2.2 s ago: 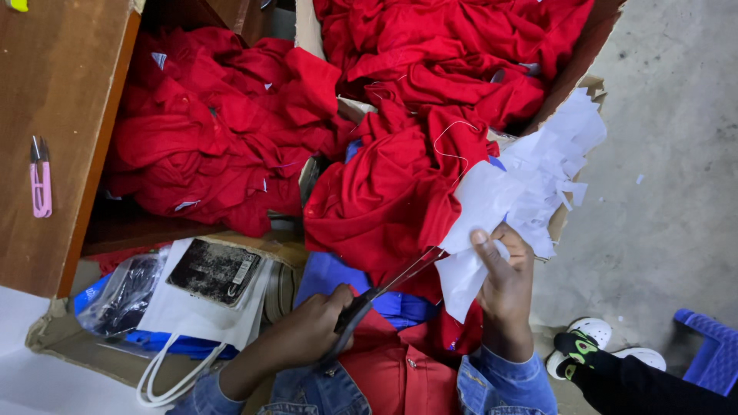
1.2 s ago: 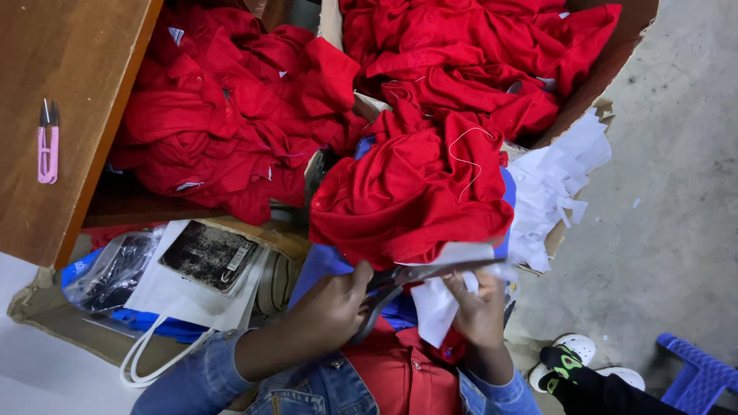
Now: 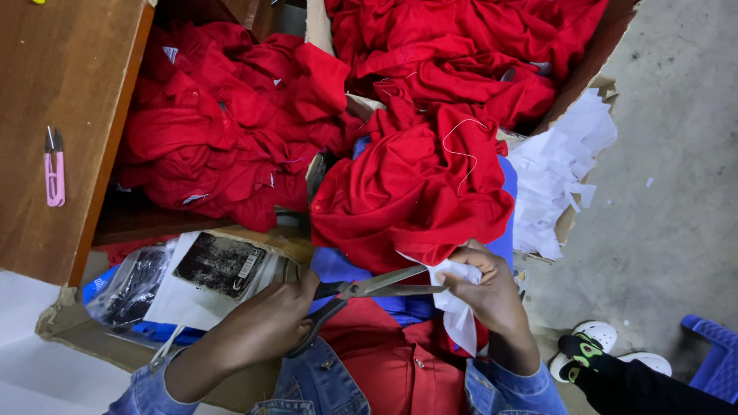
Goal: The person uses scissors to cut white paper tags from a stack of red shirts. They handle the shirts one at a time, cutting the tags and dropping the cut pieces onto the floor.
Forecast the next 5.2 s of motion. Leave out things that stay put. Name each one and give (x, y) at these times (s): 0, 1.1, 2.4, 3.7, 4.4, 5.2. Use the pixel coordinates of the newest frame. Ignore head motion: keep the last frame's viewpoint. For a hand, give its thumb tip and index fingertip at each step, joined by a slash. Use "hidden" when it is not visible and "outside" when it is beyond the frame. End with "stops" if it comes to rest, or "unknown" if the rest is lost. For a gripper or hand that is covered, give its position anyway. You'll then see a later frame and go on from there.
large black-handled scissors: (352, 289) (395, 196) (257, 166) (148, 98) (448, 228) (457, 215)
red polo shirt: (398, 205) (420, 213) (329, 203) (196, 91) (220, 106) (220, 106)
red polo shirt: hidden hidden (455, 192) (428, 203) (447, 201) (455, 180)
white backing paper piece: (457, 294) (490, 278) hidden hidden hidden hidden
left hand: (302, 322)/(310, 294) (380, 244)/(366, 213) (338, 194)/(319, 179) (239, 148)/(230, 151) (456, 273)/(437, 238) (470, 269)/(441, 216)
right hand: (438, 276)/(440, 268) (486, 256)/(482, 252) (365, 193)/(366, 178) (445, 225)/(450, 203) (492, 207)/(487, 198) (471, 250)/(475, 237)

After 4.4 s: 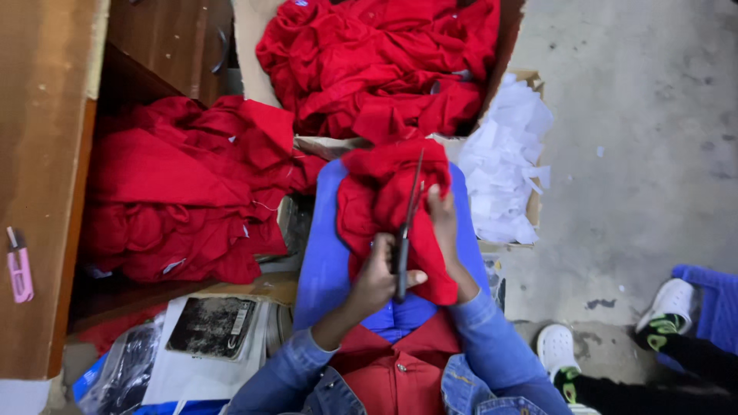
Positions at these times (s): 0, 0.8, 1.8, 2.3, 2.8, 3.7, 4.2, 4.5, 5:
large black-handled scissors: (405, 233) (404, 218) (329, 187) (363, 200) (399, 229) (426, 252) (416, 287) (394, 308) (408, 290)
red polo shirt: (398, 207) (394, 187) (391, 170) (397, 176) (388, 192) (385, 206) (396, 203) (403, 202) (403, 205)
white backing paper piece: hidden hidden (411, 220) (403, 228) (439, 238) (452, 213) (481, 216) (501, 201) (495, 206)
left hand: (421, 272)/(399, 244) (427, 265)/(392, 223) (354, 222)/(354, 216) (388, 248)/(368, 228) (408, 266)/(394, 249) (433, 294)/(424, 271) (408, 318)/(404, 304) (377, 342)/(376, 325) (390, 334)/(381, 310)
right hand: (436, 203)/(430, 197) (421, 247)/(422, 234) (415, 266)/(406, 270) (465, 242)/(462, 225) (446, 253)/(437, 254) (459, 248)/(452, 248) (479, 235)/(472, 227) (495, 215)/(482, 212) (487, 225)/(478, 222)

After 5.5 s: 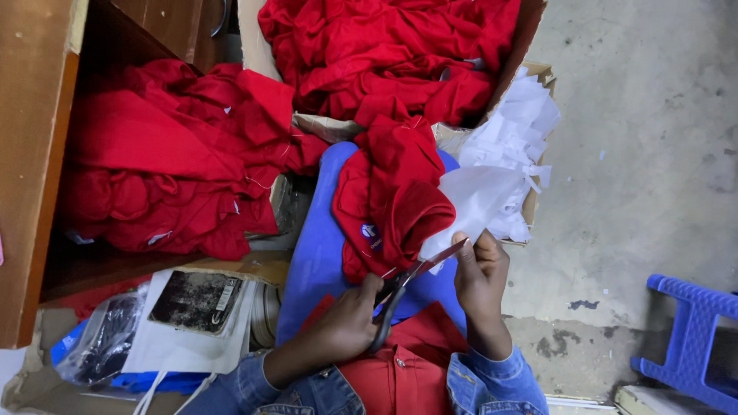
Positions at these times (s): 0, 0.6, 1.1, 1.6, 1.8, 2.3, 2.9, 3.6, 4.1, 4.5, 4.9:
large black-handled scissors: (407, 276) (401, 274) (396, 272) (371, 276) (356, 281) (367, 287) (373, 286) (327, 193) (309, 167) (328, 184) (379, 209)
white backing paper piece: (475, 207) (457, 216) (445, 229) (439, 253) (449, 245) (433, 261) (421, 278) hidden hidden hidden hidden
small white backing paper piece: hidden hidden hidden hidden hidden hidden hidden (350, 199) (343, 206) (382, 264) (379, 287)
left hand: (386, 322)/(382, 298) (384, 315)/(378, 298) (380, 316)/(374, 290) (326, 300)/(327, 287) (323, 310)/(326, 293) (338, 330)/(337, 305) (355, 325)/(345, 307) (339, 226)/(320, 216) (327, 194)/(315, 192) (360, 228)/(346, 209) (389, 246)/(377, 226)
right hand: (461, 235)/(452, 242) (440, 251)/(435, 267) (424, 263)/(431, 284) (478, 247)/(425, 224) (439, 243)/(441, 225) (422, 257)/(423, 246) (408, 271)/(414, 236) (512, 172)/(528, 174) (363, 212)/(364, 192) (389, 257)/(389, 235) (403, 268)/(390, 261)

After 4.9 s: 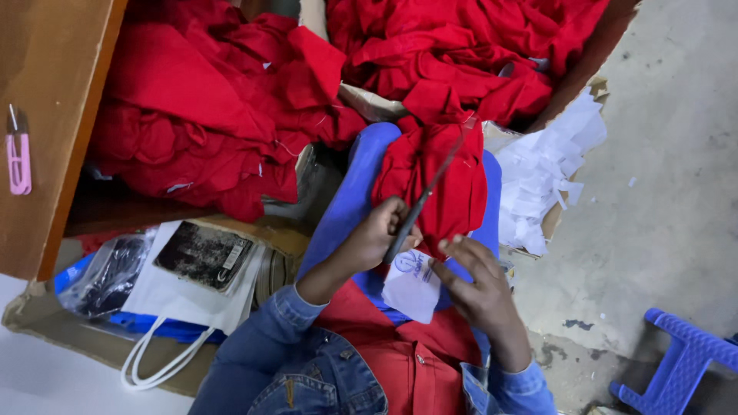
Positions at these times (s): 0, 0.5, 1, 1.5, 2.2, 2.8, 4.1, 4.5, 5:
large black-handled scissors: (420, 203) (411, 209) (441, 203) (425, 206) (415, 240) (366, 307) (354, 211) (400, 205) (375, 307)
small white backing paper piece: (413, 285) (491, 187) (476, 226) (475, 263) (482, 274) (465, 256) (449, 280) (434, 220) (455, 264)
left hand: (424, 243)/(413, 220) (411, 262)/(402, 233) (449, 248)/(430, 215) (429, 253)/(418, 224) (406, 276)/(400, 256) (332, 346)/(333, 333) (365, 264)/(359, 237) (413, 263)/(414, 230) (343, 348)/(341, 326)
right hand: (443, 271)/(432, 262) (502, 233)/(496, 241) (462, 252)/(455, 249) (490, 267)/(504, 259) (507, 261)/(494, 263) (489, 244)/(482, 254) (465, 262)/(454, 267) (421, 223)/(425, 245) (455, 237)/(452, 239)

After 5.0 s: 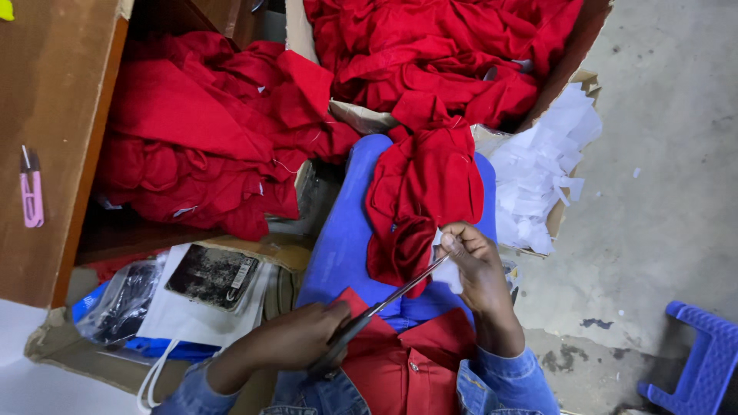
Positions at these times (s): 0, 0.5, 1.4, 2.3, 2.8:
large black-handled scissors: (371, 312) (376, 292) (399, 273) (426, 195) (334, 139)
red polo shirt: (427, 196) (425, 195) (426, 191) (427, 197) (421, 171)
small white backing paper piece: (445, 265) (437, 260) (421, 264) hidden hidden
left hand: (341, 354)/(339, 333) (361, 347)/(351, 331) (380, 326)/(372, 306) (413, 222)/(396, 207) (384, 191)/(368, 168)
right hand: (444, 239)/(442, 241) (439, 240)/(441, 243) (430, 245)/(428, 245) (480, 235)/(508, 197) (402, 229)/(430, 179)

